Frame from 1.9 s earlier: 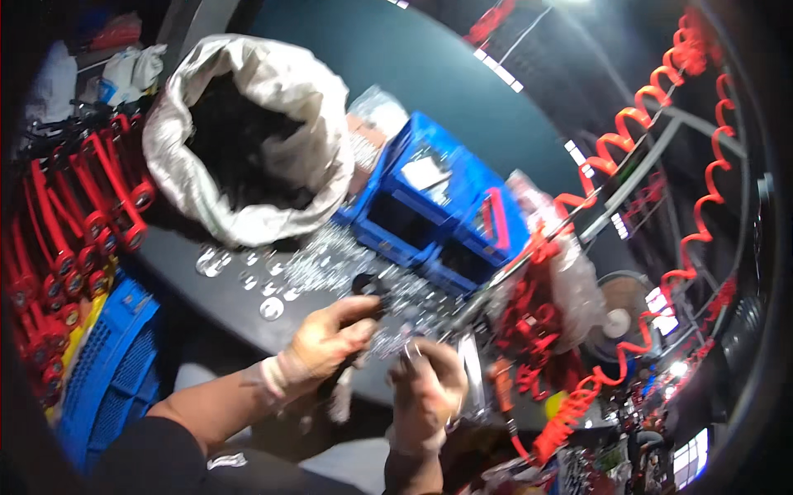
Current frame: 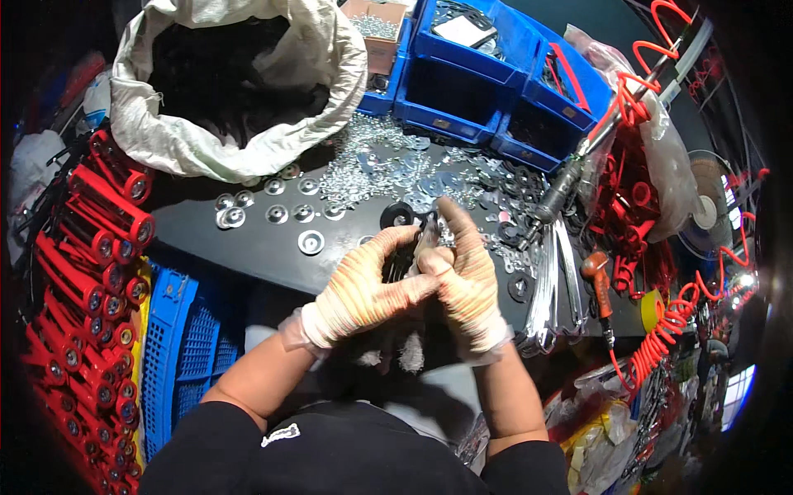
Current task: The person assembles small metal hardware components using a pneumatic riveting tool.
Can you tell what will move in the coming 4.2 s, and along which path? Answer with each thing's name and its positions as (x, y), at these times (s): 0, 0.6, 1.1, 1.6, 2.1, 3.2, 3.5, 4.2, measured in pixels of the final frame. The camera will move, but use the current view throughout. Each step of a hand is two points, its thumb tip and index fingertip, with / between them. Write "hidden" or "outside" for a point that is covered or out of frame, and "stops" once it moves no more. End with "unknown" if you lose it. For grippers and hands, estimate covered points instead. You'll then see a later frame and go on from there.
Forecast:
black caulking gun handle: (403, 241) (395, 217) (384, 220) (347, 296) (311, 402) (412, 404) (349, 404) (386, 368)
hooked steel rod: hidden (596, 248) (490, 276) (447, 326) (425, 405) (387, 432) (381, 436) hidden
small metal release plate: (429, 233) (409, 214) (405, 212) (385, 303) hidden hidden hidden hidden
left hand: (424, 279)/(414, 241) (424, 258)/(419, 213) (410, 261)/(406, 214) (360, 347)/(403, 300) (325, 387)/(412, 388) (418, 394)/(415, 408) (371, 391)/(365, 419) (350, 178)/(347, 165)
right hand: (432, 258)/(441, 213) (593, 281)/(596, 269) (537, 331)/(535, 308) (491, 262)/(486, 251) (483, 243)/(487, 232) (419, 411)/(420, 371) (373, 413)/(365, 391) (395, 434)/(386, 405)

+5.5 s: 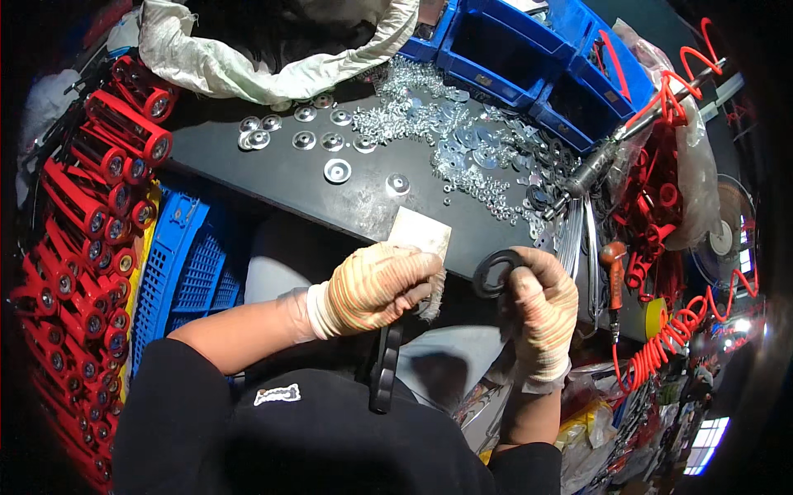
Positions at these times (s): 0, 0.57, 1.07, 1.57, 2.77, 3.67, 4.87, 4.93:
red caulking gun frame: hidden hidden hidden (602, 248) (558, 290) stops
black plastic ring: (498, 273) (453, 284) (414, 293) (418, 288) hidden hidden hidden hidden
orange pneumatic pistol driver: (613, 269) (613, 269) (613, 269) (613, 269) hidden (615, 253) (544, 295) (540, 293)
left hand: (417, 299)/(437, 275) (415, 318)/(433, 274) (420, 323)/(430, 272) (432, 332)/(436, 241) (425, 325)/(435, 257) (387, 142)/(393, 136) (439, 186)/(448, 188) (442, 193)/(449, 197)
right hand: (515, 274)/(510, 256) (442, 287)/(443, 256) (637, 254)/(639, 265) (573, 292)/(548, 274) (444, 275)/(440, 277) (611, 270)/(616, 264) (537, 323)/(511, 316) (539, 319)/(512, 312)

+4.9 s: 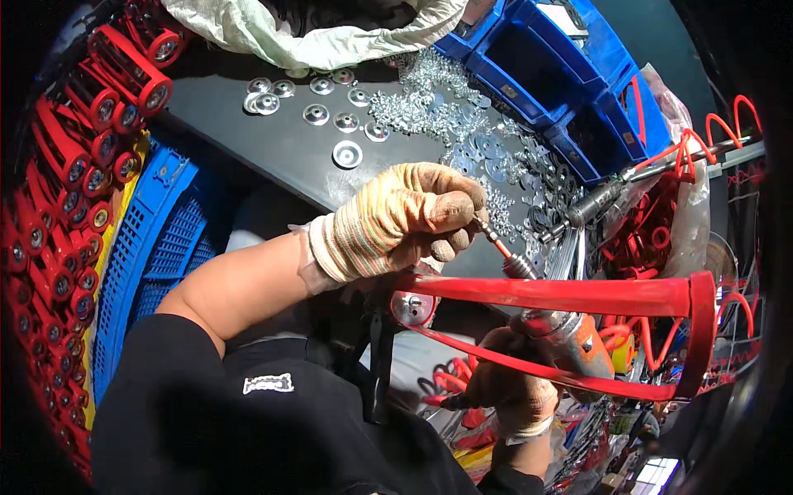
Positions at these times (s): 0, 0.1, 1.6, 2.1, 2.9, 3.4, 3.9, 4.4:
orange pneumatic pistol driver: (564, 340) (564, 340) (608, 338) (589, 315) (566, 349) (606, 336) (592, 340) (564, 392)
left hand: (468, 201)/(474, 204) (469, 210)/(473, 214) (454, 191)/(468, 175) (474, 171)/(489, 171) (422, 324)/(442, 265) (394, 293)/(423, 226) (455, 202)/(470, 211) (450, 259)/(451, 205)
right hand: (528, 350)/(501, 338) (531, 347)/(503, 334) (660, 369)/(640, 361) (557, 328)/(529, 309) (546, 382)/(532, 362) (600, 395)/(578, 380) (546, 362)/(525, 347) (509, 370)/(491, 358)

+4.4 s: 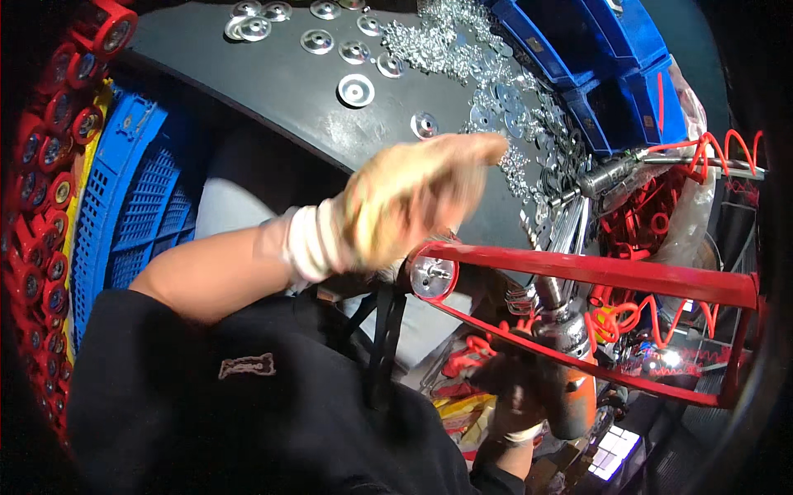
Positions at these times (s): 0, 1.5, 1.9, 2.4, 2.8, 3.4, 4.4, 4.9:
black caulking gun handle: (387, 324) (266, 289) (377, 306) (420, 277) (496, 377) (386, 377) (231, 346) hidden
hooked steel rod: hidden (434, 294) (462, 304) (443, 167) (507, 186) hidden hidden hidden
red caulking gun frame: (589, 303) hidden (395, 31) (437, 73) hidden (492, 303) (506, 350) hidden
flat metal disc with holes: (431, 273) hidden (469, 249) (449, 235) (573, 409) hidden hidden hidden
orange pneumatic pistol driver: (565, 371) (585, 269) stops
dark straight pneumatic driver: (608, 176) (608, 176) (608, 176) (608, 176) (608, 176) (638, 204) (674, 299) (600, 202)
shiny round plunger disc: (356, 90) (356, 90) (356, 90) (394, 153) (429, 216) (468, 293) (80, 223) hidden
left hand: (491, 238)/(489, 168) (98, 273)/outside (443, 267)/(492, 204) outside unknown
right hand: (518, 347)/(497, 329) (455, 345)/(458, 314) (462, 333)/(469, 317) (460, 337)/(461, 328) (500, 327)/(504, 282) (590, 183)/(606, 178) (637, 307)/(652, 260) (574, 221)/(611, 214)

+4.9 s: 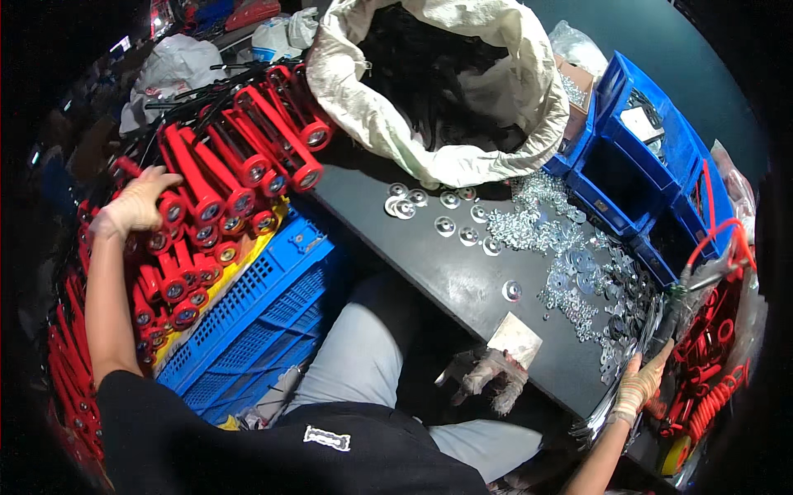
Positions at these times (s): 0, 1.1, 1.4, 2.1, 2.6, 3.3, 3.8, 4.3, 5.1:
black caulking gun handle: hidden hidden (486, 169) (560, 262) (561, 258) (573, 292) (589, 304) (579, 315) (522, 345)
small metal release plate: hidden hidden hidden hidden hidden (576, 293) (585, 321) (585, 317) (533, 357)
hooked steel rod: hidden hidden hidden hidden hidden hidden hidden (593, 417) (554, 402)
left hand: (164, 205)/(178, 170) (433, 94)/(425, 91) (488, 148)/(500, 153) (545, 291)/(550, 273) (557, 281)/(560, 268) (569, 320)/(567, 292) (579, 355)/(589, 310) (571, 352)/(583, 307) (510, 378)/(544, 357)
right hand: (642, 357)/(674, 340) (598, 278)/(597, 265) (573, 301)/(575, 295) (565, 293)/(559, 292) (634, 287)/(633, 285) (578, 298)/(601, 271) (602, 415)/(627, 397) (584, 424)/(588, 404) (594, 367)/(600, 361)

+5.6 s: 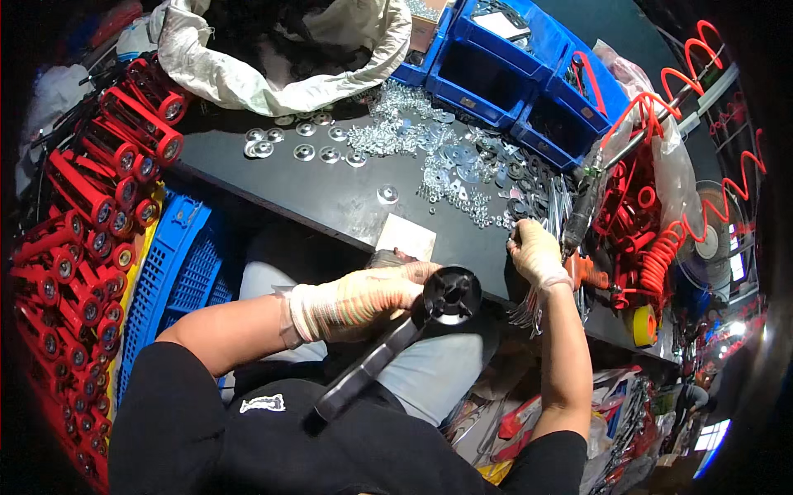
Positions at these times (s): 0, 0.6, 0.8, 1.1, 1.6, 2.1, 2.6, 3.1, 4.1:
black caulking gun handle: (421, 319) (417, 345) (341, 343) (332, 345) (397, 298) (380, 338) stops
black plastic ring: hidden hidden hidden hidden hidden hidden (469, 217) (386, 291) (414, 207)
left hand: (430, 308)/(453, 285) (440, 329)/(448, 322) (388, 336)/(366, 358) (369, 335)/(352, 353) (379, 292)/(386, 292) (394, 125)/(394, 121) (406, 300)/(429, 291) (405, 309)/(413, 277) (305, 214)/(436, 117)
right hand: (509, 241)/(517, 233) (439, 324)/(449, 272) (385, 357)/(386, 324) (367, 355)/(365, 325) (375, 396)/(361, 375) (498, 199)/(497, 192) (491, 211)/(486, 206) (576, 203)/(581, 194) (435, 194)/(439, 188)

